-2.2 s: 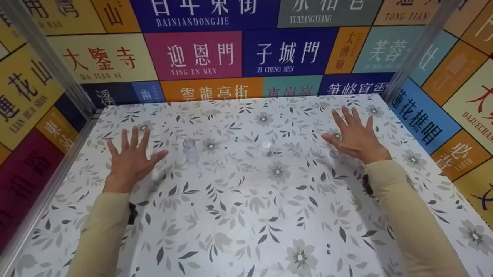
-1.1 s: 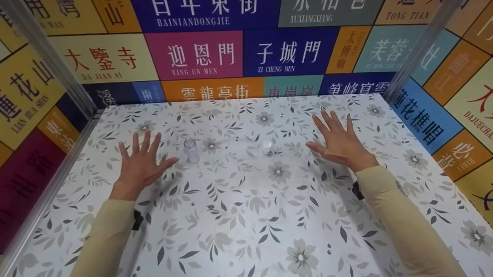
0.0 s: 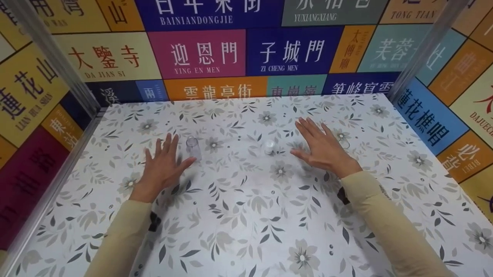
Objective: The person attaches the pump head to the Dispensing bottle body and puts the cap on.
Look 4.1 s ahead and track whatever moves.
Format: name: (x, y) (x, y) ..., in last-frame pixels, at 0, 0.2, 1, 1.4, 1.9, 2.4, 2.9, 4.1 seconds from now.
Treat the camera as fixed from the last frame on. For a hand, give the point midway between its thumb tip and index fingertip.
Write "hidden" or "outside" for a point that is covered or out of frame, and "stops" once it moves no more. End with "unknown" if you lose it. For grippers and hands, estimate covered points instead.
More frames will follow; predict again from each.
left hand: (191, 143) (191, 144) (193, 141) (198, 143) (201, 142) (203, 139) (203, 145) (204, 147)
right hand: (298, 133) (296, 134) (287, 138) (283, 140) (278, 140) (275, 139) (275, 142) (272, 143)

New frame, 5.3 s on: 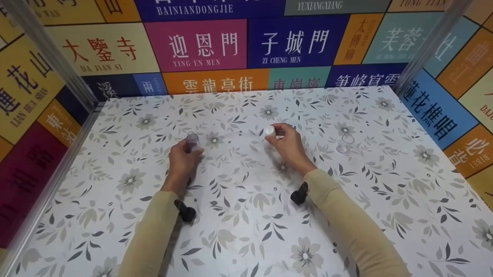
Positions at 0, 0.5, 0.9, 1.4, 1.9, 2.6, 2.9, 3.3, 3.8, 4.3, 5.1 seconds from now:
white pump head: (270, 132) (265, 126) (261, 123) (253, 123) (248, 124) (233, 127) (228, 125) (220, 125) (208, 124) (197, 129) (191, 132)
right hand: (273, 129) (270, 124) (265, 119) (258, 120) (252, 120) (236, 124) (231, 121) (224, 123) (212, 122) (202, 125) (196, 127)

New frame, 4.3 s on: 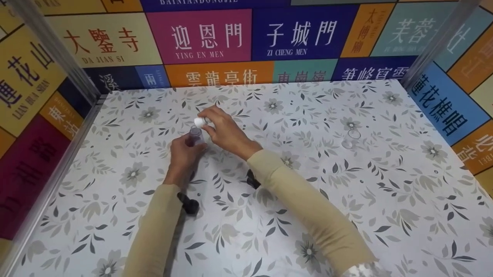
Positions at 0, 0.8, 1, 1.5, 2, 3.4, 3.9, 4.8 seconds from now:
right hand: (206, 118) (200, 121) (195, 122) (192, 128) (192, 129) (194, 129) (194, 119) (194, 121)

